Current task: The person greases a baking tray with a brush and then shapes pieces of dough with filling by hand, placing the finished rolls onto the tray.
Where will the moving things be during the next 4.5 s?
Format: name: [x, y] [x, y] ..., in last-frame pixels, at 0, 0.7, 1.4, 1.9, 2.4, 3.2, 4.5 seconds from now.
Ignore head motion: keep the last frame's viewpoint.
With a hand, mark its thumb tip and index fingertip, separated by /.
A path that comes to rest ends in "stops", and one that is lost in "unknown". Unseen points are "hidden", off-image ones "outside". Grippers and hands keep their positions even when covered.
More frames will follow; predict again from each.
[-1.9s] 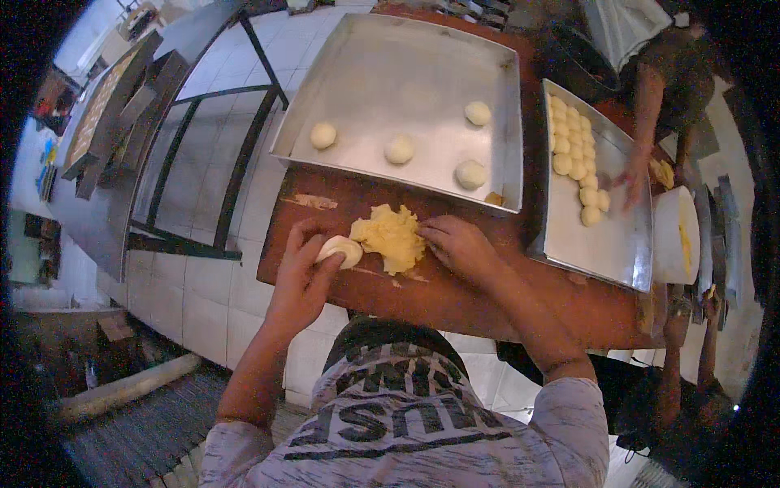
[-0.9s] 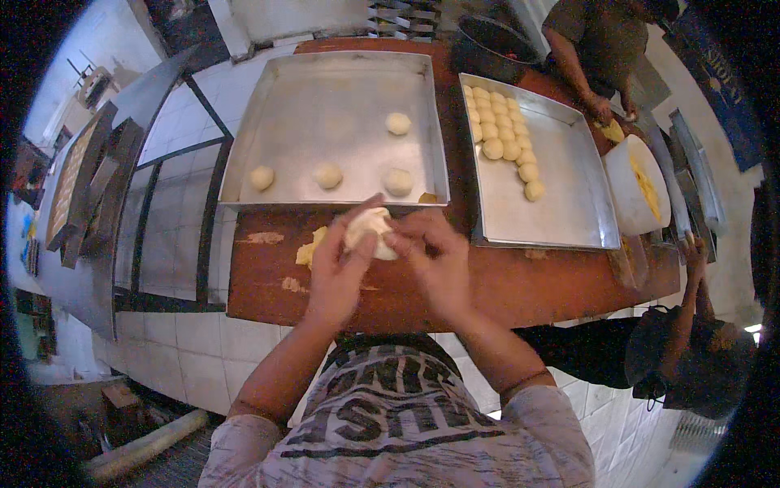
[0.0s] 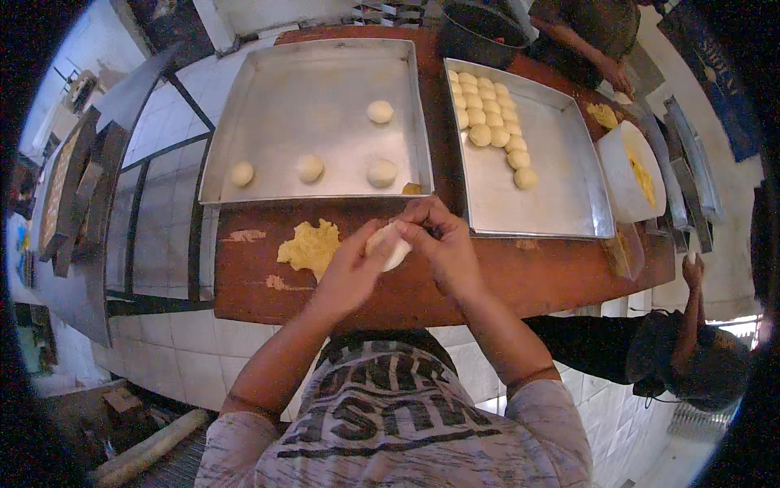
pale dough ball: [389, 246] [331, 269] [291, 185] [309, 102] [319, 118] [313, 108] [313, 108]
pale dough ball: [524, 178] [524, 178] [524, 178] [524, 178] [523, 176] [259, 285] [367, 237]
left hand: [378, 224]/[389, 231] [311, 186]/[359, 188] [315, 194]/[297, 167] [289, 142]/[295, 113] [320, 129]/[314, 104] [273, 283]/[272, 268] [364, 258]/[353, 208]
right hand: [395, 239]/[391, 220] [364, 284]/[358, 269] [299, 201]/[283, 159] [330, 117]/[330, 94] [522, 194]/[525, 184] [346, 248]/[330, 232] [374, 250]/[373, 204]

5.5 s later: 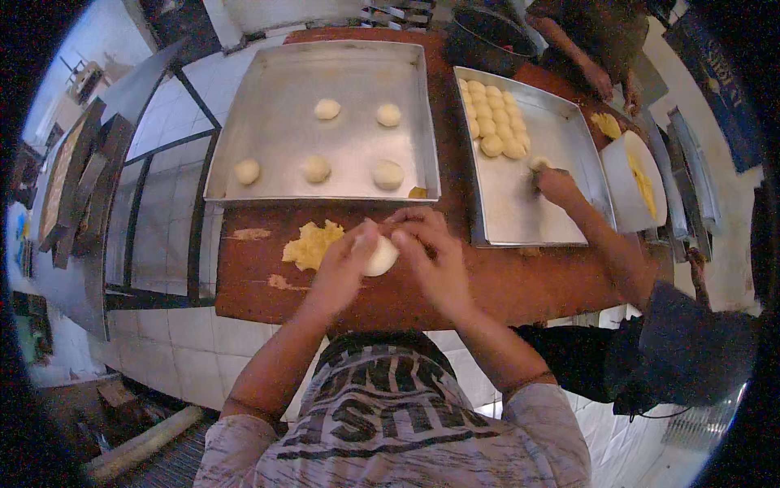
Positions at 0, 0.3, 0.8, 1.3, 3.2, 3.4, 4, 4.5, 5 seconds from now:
pale dough ball: [379, 255] [333, 279] [285, 224] [276, 73] [277, 112] stops
pale dough ball: [491, 145] [491, 145] [491, 145] [491, 145] [268, 285] [320, 244] [368, 225] [363, 252] [390, 264]
small lump of yellow filling: hidden hidden hidden hidden hidden [399, 224] [371, 222] hidden hidden
left hand: [366, 227]/[384, 238] [294, 195]/[359, 201] [324, 216]/[308, 211] [239, 155]/[225, 133] [279, 286]/[267, 271] [326, 245]/[314, 218] [365, 260]/[366, 205] [354, 215]/[357, 217] [388, 234]/[396, 237]
right hand: [387, 256]/[381, 230] [355, 291]/[349, 277] [319, 228]/[319, 202] [256, 95]/[270, 60] [376, 251]/[354, 238] [408, 231]/[400, 223] [393, 249]/[392, 211] [385, 278]/[374, 252] [409, 260]/[408, 235]

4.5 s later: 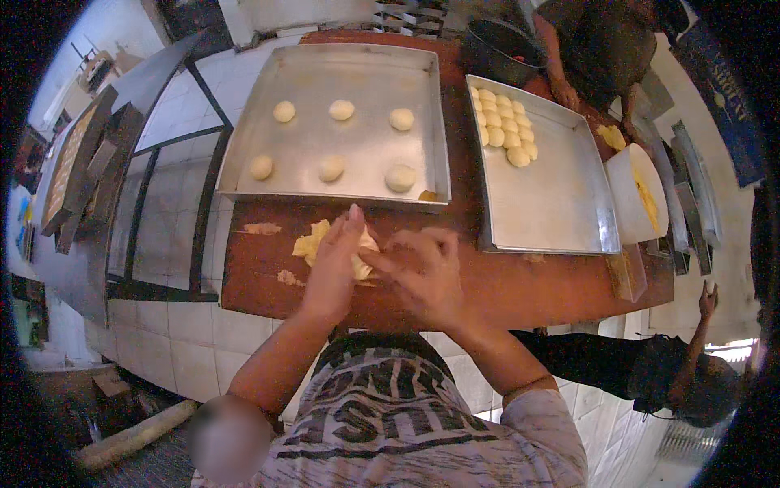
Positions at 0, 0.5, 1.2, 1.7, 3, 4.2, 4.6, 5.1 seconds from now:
pale dough ball: [363, 253] [390, 266] [368, 259] [355, 237] [399, 81] stops
pale dough ball: [518, 156] [518, 156] [518, 156] [518, 156] [518, 156] [298, 192] [249, 266] [359, 228]
left hand: [355, 215]/[358, 217] [388, 235]/[396, 238] [368, 207]/[395, 242] [386, 253]/[372, 185] [383, 98]/[392, 78] [307, 184]/[306, 183] [248, 275]/[247, 254] [346, 248]/[352, 222]
right hand: [383, 278]/[373, 252] [408, 261]/[408, 237] [395, 262]/[392, 240] [379, 227]/[379, 229] [444, 261]/[445, 228] [382, 270]/[370, 250] [377, 264]/[358, 252] [370, 254]/[365, 228]

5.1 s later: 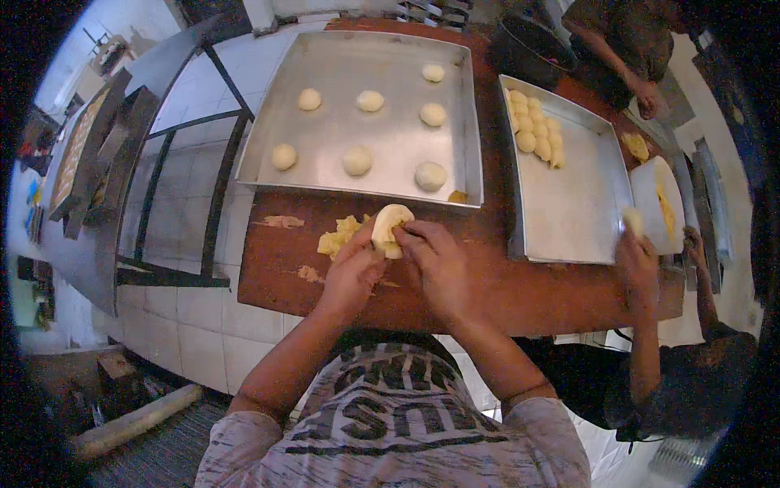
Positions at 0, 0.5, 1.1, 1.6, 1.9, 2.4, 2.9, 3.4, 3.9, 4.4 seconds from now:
pale dough ball: [391, 228] [361, 249] [394, 260] [382, 289] [392, 243] [369, 234] [394, 70] [376, 66] stops
pale dough ball: [526, 142] [526, 142] [526, 142] [526, 142] [526, 142] [526, 142] [526, 142] [526, 142] [544, 144] [293, 306]
left hand: [378, 249]/[384, 221] [357, 255]/[354, 222] [378, 216]/[407, 228] [388, 237]/[401, 240] [425, 261]/[403, 187] [370, 243]/[349, 206] [307, 244]/[286, 225] [294, 240]/[276, 228] [304, 244]/[294, 223] [302, 295]/[295, 281]
right hand: [402, 256]/[398, 229] [374, 268]/[364, 235] [420, 273]/[419, 252] [410, 301]/[398, 287] [419, 244]/[416, 242] [367, 250]/[347, 215] [380, 61]/[384, 43] [496, 171]/[499, 172] [545, 156]/[550, 133] [393, 286]/[372, 268]

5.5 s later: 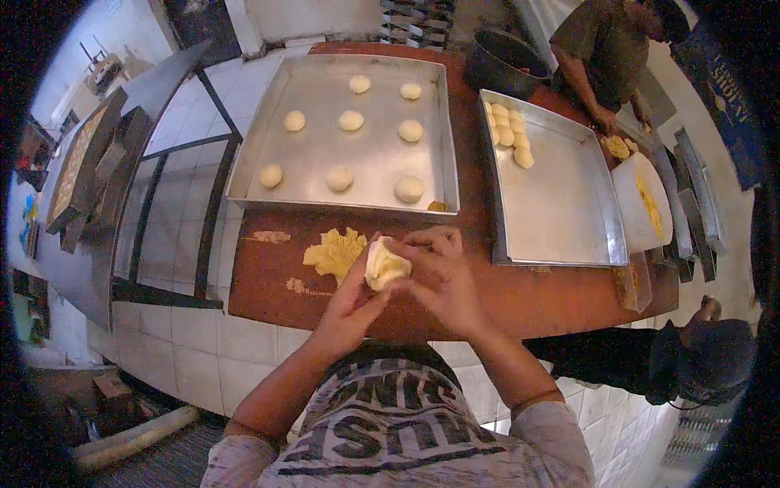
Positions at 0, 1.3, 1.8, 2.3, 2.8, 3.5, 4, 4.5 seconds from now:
pale dough ball: [360, 84] [360, 84] [360, 84] [354, 82] [346, 80] [388, 61] stops
pale dough ball: [386, 265] [349, 306] [282, 252] [297, 98] [287, 77] stops
left hand: [386, 293]/[377, 241] [346, 233]/[381, 249] [308, 252]/[293, 239] [279, 247]/[255, 229] [275, 118]/[275, 98] [373, 161]/[395, 131] [384, 454]/[406, 448] [340, 485]/[352, 486]
right hand: [403, 275]/[397, 241] [370, 328]/[358, 314] [306, 258]/[309, 241] [290, 110]/[305, 77] [349, 86]/[344, 70] [388, 423]/[398, 423] [288, 482]/outside outside

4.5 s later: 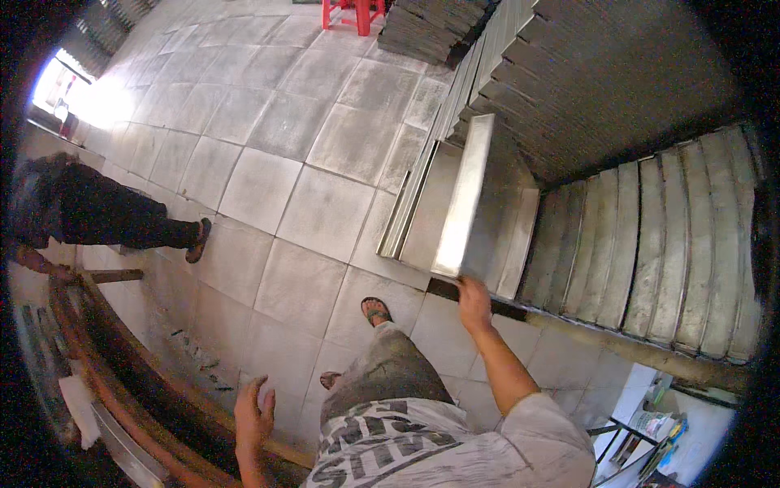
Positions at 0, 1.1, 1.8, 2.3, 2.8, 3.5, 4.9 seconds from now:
square metal baking tray: [490, 207] [134, 457] outside outside outside stops
left hand: [272, 395]/[264, 379] outside outside outside outside outside outside

